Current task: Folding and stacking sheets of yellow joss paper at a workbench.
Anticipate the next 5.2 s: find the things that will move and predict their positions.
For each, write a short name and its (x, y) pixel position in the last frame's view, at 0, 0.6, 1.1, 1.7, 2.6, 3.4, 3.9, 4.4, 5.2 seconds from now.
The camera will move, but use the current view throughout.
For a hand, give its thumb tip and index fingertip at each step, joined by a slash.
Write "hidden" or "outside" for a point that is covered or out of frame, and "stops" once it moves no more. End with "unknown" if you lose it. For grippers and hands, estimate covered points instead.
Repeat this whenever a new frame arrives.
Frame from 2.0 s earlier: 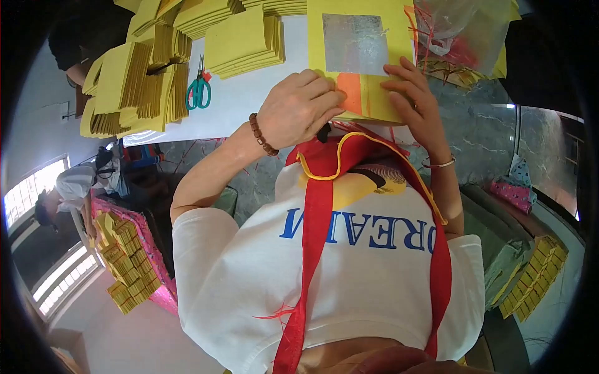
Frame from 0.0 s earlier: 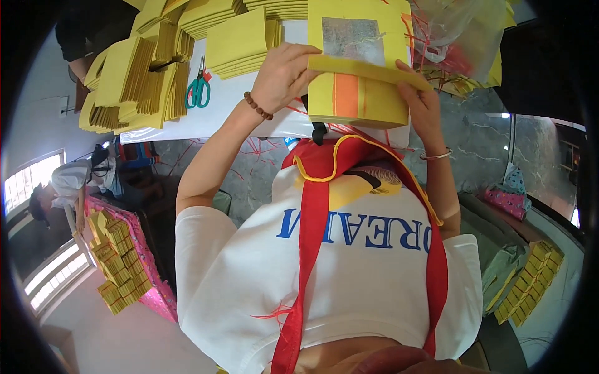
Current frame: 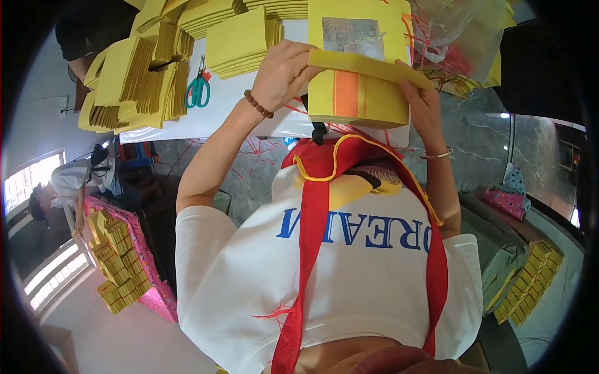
left hand: (318, 73)/(325, 57) (315, 58)/(317, 54) (305, 76)/(326, 62) (388, 55)/(364, 40) (362, 49)/(362, 39) (352, 48)/(347, 7) (403, 83)/(384, 31) (405, 86)/(392, 40) (310, 11)/(326, 10)
right hand: (399, 82)/(394, 72) (411, 72)/(420, 53) (414, 63)/(398, 45) (391, 84)/(388, 49) (391, 68)/(382, 45) (395, 47)/(375, 44) (408, 44)/(384, 42) (398, 57)/(383, 57) (412, 55)/(400, 50)

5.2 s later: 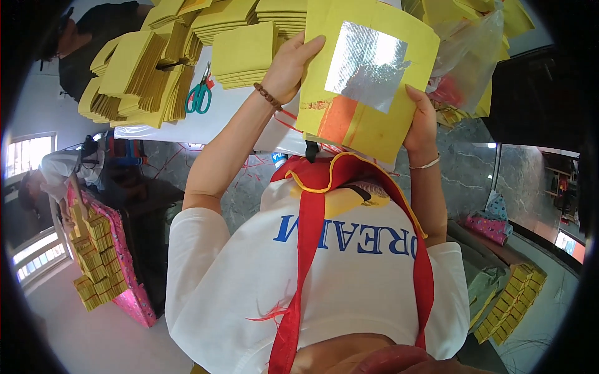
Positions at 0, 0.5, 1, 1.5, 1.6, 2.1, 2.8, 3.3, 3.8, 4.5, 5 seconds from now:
first bunch of yellow joss paper with silver foil: (365, 77) (395, 94) (399, 91) (389, 97) (390, 99) (389, 100) (400, 96) (395, 83) (393, 72) (364, 100) (360, 115)
left hand: (320, 36)/(334, 36) outside (380, 50)/(385, 48) (375, 60)/(379, 57) (376, 63)/(381, 59) (367, 57)/(356, 46) (396, 58)/(391, 50) (385, 62)/(385, 31) (348, 30)/outside (329, 110)/(346, 98) (328, 130)/(340, 116)
right hand: (406, 85)/(397, 80) (432, 106)/(417, 93) (424, 112)/(411, 104) (426, 107)/(411, 98) (433, 104)/(415, 93) (423, 106)/(409, 97) (431, 108)/(417, 95) (425, 93)/(416, 83) (423, 75)/(421, 74) (422, 89)/(411, 71) (388, 138)/(384, 125)

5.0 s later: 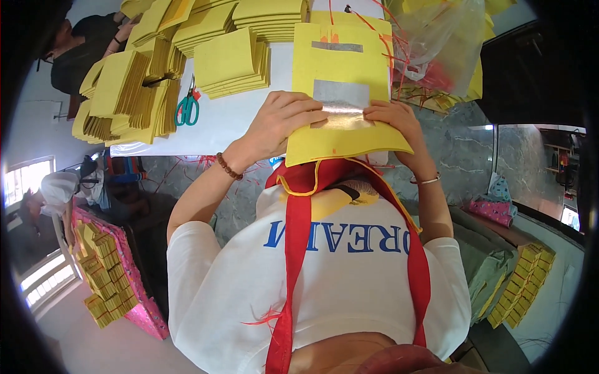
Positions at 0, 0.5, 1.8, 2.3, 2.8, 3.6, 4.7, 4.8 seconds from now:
first bunch of yellow joss paper with silver foil: (343, 110) (349, 90) (345, 78) (344, 81) (343, 82) (344, 78) (342, 56) (305, 34)
left hand: (313, 129)/(323, 113) (316, 102)/(314, 94) (303, 92)/(313, 76) (304, 93)/(313, 78) (306, 92)/(313, 76) (355, 111)/(362, 77) (316, 73)/(338, 50) (267, 56)/(287, 28)
right hand: (376, 130)/(370, 117) (377, 112)/(372, 101) (373, 105)/(375, 86) (372, 108)/(374, 89) (373, 101)/(374, 86) (374, 102)/(384, 79) (412, 94)/(412, 73) (411, 92)/(413, 71)

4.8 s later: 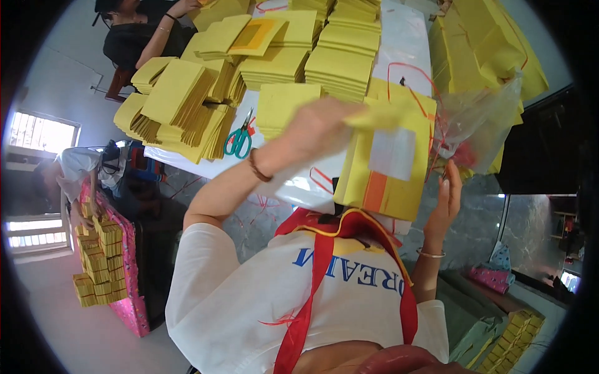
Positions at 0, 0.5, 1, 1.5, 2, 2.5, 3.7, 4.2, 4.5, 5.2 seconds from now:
first bunch of yellow joss paper with silver foil: (376, 116) (288, 110) (291, 109) (293, 110) (289, 108) stops
left hand: (338, 125)/(363, 107) (281, 123)/(295, 109) (295, 129)/(301, 115) (298, 135)/(301, 117) (291, 130)/(303, 112) (287, 128)/(311, 124) (289, 138)/(308, 133) (287, 133)/(308, 127) (291, 131)/(313, 116) (358, 199)/(363, 191)
right hand: (445, 180)/(450, 162) (320, 181)/(316, 159) (317, 153)/(329, 143) (315, 155)/(329, 136) (303, 165)/(316, 148) (297, 220)/(292, 214) (345, 225)/(338, 222) (428, 224)/(417, 218) (419, 188)/(416, 171) (425, 171)/(404, 169)

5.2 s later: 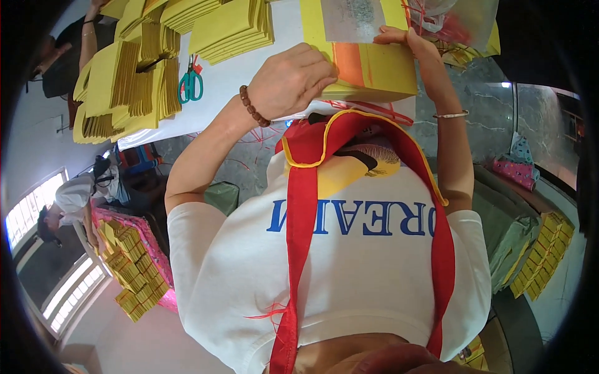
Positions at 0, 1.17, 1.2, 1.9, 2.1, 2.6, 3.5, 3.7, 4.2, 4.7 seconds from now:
second bunch of yellow joss paper with silver foil: (356, 30) (357, 25) (357, 24) (359, 42) (359, 52) (357, 27) (356, 29) (365, 23) (361, 23) (357, 27)
left hand: (329, 84)/(332, 74) (315, 57)/(316, 63) (315, 55)/(316, 62) (310, 66)/(335, 46) (313, 82)/(334, 66) (320, 34)/(322, 36) (306, 21)/(297, 17) (368, 43)/(370, 13) (368, 62)/(372, 28) (363, 62)/(373, 29)
right hand: (407, 32)/(380, 38) (424, 30)/(383, 28) (423, 33)/(384, 28) (399, 71)/(394, 45) (401, 95)/(393, 75) (398, 50)/(406, 21) (393, 48)/(390, 33) (393, 49)/(391, 33) (391, 61)/(398, 29) (410, 59)/(395, 38)

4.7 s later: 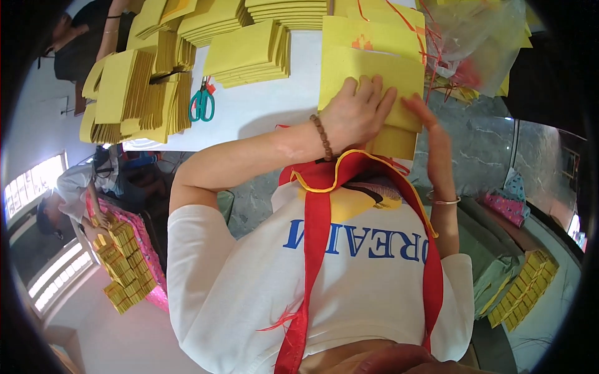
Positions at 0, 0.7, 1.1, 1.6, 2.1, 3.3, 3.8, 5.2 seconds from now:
second bunch of yellow joss paper with silver foil: (374, 89) (241, 48) stops
left hand: (372, 116)/(389, 87) (228, 61)/(245, 40) (235, 71)/(254, 46) (243, 74)/(249, 41) (293, 98)/(311, 70) (341, 125)/(339, 123) (342, 119)/(340, 120) (333, 84)/(329, 91)
right hand: (418, 127)/(408, 99) (426, 120)/(414, 99) (413, 119)/(403, 105) (407, 120)/(405, 102) (400, 116)/(403, 98) (440, 119)/(401, 105) (402, 125)/(400, 112) (398, 113)/(407, 88)

